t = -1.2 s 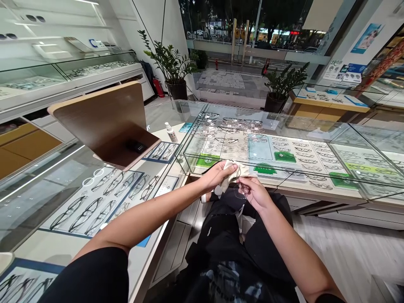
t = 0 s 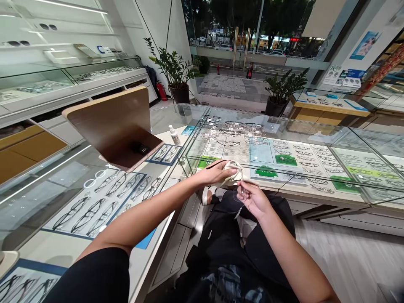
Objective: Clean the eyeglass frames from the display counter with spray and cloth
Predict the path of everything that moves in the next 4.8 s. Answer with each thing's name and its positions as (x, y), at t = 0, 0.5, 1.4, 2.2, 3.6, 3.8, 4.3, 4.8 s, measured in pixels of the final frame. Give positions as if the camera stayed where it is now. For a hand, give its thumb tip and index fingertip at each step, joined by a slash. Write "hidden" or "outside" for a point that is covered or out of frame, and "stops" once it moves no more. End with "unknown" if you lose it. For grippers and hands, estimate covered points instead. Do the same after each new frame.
cream cleaning cloth: (232, 173) (192, 154) (172, 161) (169, 157) stops
thin black round eyeglasses: (239, 183) (250, 173) (257, 167) (250, 162) (252, 159) stops
left hand: (239, 172)/(238, 176) (202, 147)/(198, 148) (186, 155)/(180, 150) (241, 180)/(242, 182) (227, 153)/(224, 153) stops
right hand: (240, 182)/(239, 185) (254, 175)/(251, 178) (259, 168)/(257, 171) (254, 163)/(250, 165) (280, 167)/(278, 164) stops

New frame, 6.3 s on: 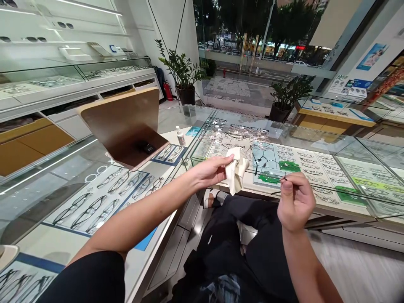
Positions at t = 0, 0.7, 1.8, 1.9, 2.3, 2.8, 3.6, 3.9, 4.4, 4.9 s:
cream cleaning cloth: (233, 167) (234, 175) (169, 164) (168, 164) (164, 161) stops
thin black round eyeglasses: (256, 162) (248, 170) (258, 166) (258, 165) (257, 166) (257, 167) (257, 166) (257, 166) (257, 163) (259, 162)
right hand: (284, 182)/(282, 185) (257, 193)/(255, 195) (301, 174)/(295, 179) (301, 174)/(295, 179) (297, 174)/(290, 179) (295, 175)/(290, 179) (290, 176)/(289, 176) (290, 175)/(288, 175) (290, 172)/(287, 171) (290, 169)/(285, 170)

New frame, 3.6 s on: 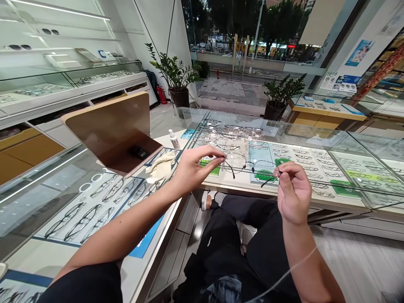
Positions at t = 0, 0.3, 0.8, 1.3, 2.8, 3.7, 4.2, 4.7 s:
thin black round eyeglasses: (249, 166) (249, 166) (249, 162) (250, 162) (256, 124) (266, 64) (262, 71) (261, 70)
left hand: (225, 160)/(225, 160) (225, 161)/(225, 160) (226, 162)/(226, 161) (229, 164)/(227, 162) (231, 118)/(230, 116) (238, 60)/(242, 53) (239, 65)/(243, 59) (240, 64)/(243, 60)
right hand: (281, 173)/(280, 174) (281, 172)/(279, 173) (281, 169)/(279, 169) (281, 167)/(277, 167) (295, 129)/(287, 129) (297, 63)/(296, 65) (288, 69)/(287, 72) (285, 71)/(285, 72)

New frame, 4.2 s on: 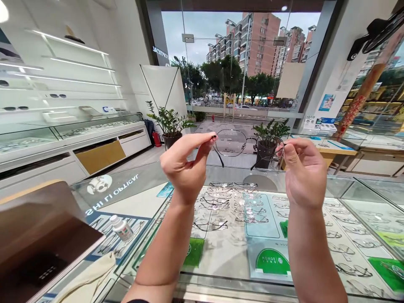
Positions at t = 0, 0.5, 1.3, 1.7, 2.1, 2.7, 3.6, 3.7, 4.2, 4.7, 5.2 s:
thin black round eyeglasses: (248, 145) (247, 144) (234, 163) (236, 169) (241, 165) (237, 181) (233, 190) (233, 190) (238, 188) (238, 188) hidden
clear pinkish eyeglasses: hidden hidden hidden hidden hidden hidden hidden hidden (227, 205) (229, 197) (241, 180)
left hand: (212, 142)/(216, 136) (214, 140)/(217, 136) (226, 148)/(229, 145) (236, 149)/(235, 147) (237, 162)/(233, 167) (235, 183)/(233, 186) (214, 214)/(216, 212) (214, 210)/(217, 208) (213, 209)/(217, 208) (222, 200)/(221, 200) (240, 185)/(238, 185)
right hand: (286, 145)/(285, 145) (283, 145)/(281, 144) (251, 163)/(248, 163) (240, 174)/(242, 177) (243, 170)/(244, 171) (245, 187)/(242, 185) (248, 186)/(249, 185) (248, 187)/(249, 185) (237, 200)/(231, 203) (239, 196)/(234, 198) (241, 187)/(241, 189)

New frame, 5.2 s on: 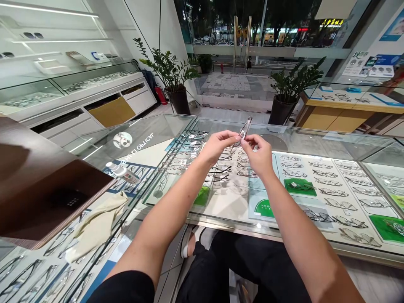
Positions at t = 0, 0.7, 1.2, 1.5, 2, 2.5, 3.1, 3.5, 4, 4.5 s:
clear pinkish eyeglasses: (243, 133) (243, 134) (242, 138) (240, 138) (243, 132) (248, 133) (249, 135) (251, 132) (267, 138) (289, 113)
small white spray bottle: (122, 173) (122, 173) (122, 173) (122, 173) (122, 173) (122, 173) (122, 173) (122, 173) (116, 176) (183, 137)
left hand: (241, 138)/(239, 139) (238, 134)/(236, 134) (232, 128)/(228, 130) (231, 127)/(227, 130) (234, 130)/(231, 131) (243, 137)/(240, 139) (246, 142)/(242, 143) (245, 139)/(246, 139) (131, 169)/(94, 163) (187, 141)/(188, 136)
right hand: (242, 141)/(243, 143) (251, 137)/(251, 140) (255, 137)/(256, 142) (254, 137)/(254, 143) (252, 138)/(250, 137) (252, 141)/(260, 120) (239, 145)/(236, 142) (243, 143)/(239, 141) (249, 142)/(247, 145) (269, 127)/(262, 131)

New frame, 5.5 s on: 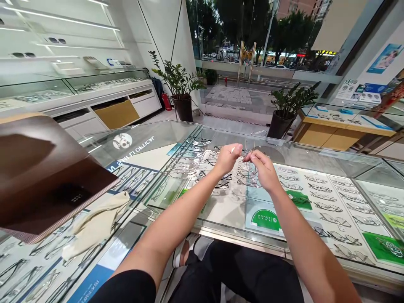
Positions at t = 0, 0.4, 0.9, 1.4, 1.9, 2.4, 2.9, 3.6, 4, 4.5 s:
cream cleaning cloth: (95, 224) (95, 224) (95, 224) (95, 224) (95, 224) (95, 224) (112, 212) (99, 234) (79, 244) (35, 265)
clear pinkish eyeglasses: (252, 149) (253, 148) (262, 141) (279, 136) (276, 139) stops
small white spray bottle: (234, 151) (236, 152) (242, 159) (190, 127) (148, 153) (142, 157) stops
left hand: (243, 144)/(238, 159) (243, 145)/(239, 159) (254, 158)/(243, 166) (197, 132)/(194, 131) (158, 156)/(153, 154) (120, 185)/(125, 177) (111, 219)/(109, 210) (104, 227)/(109, 216) unknown
right hand: (251, 155)/(248, 162) (251, 154)/(247, 161) (261, 149)/(255, 154) (272, 146)/(266, 149) (271, 147)/(267, 152) (271, 149)/(268, 152) (269, 150)/(264, 153) stops

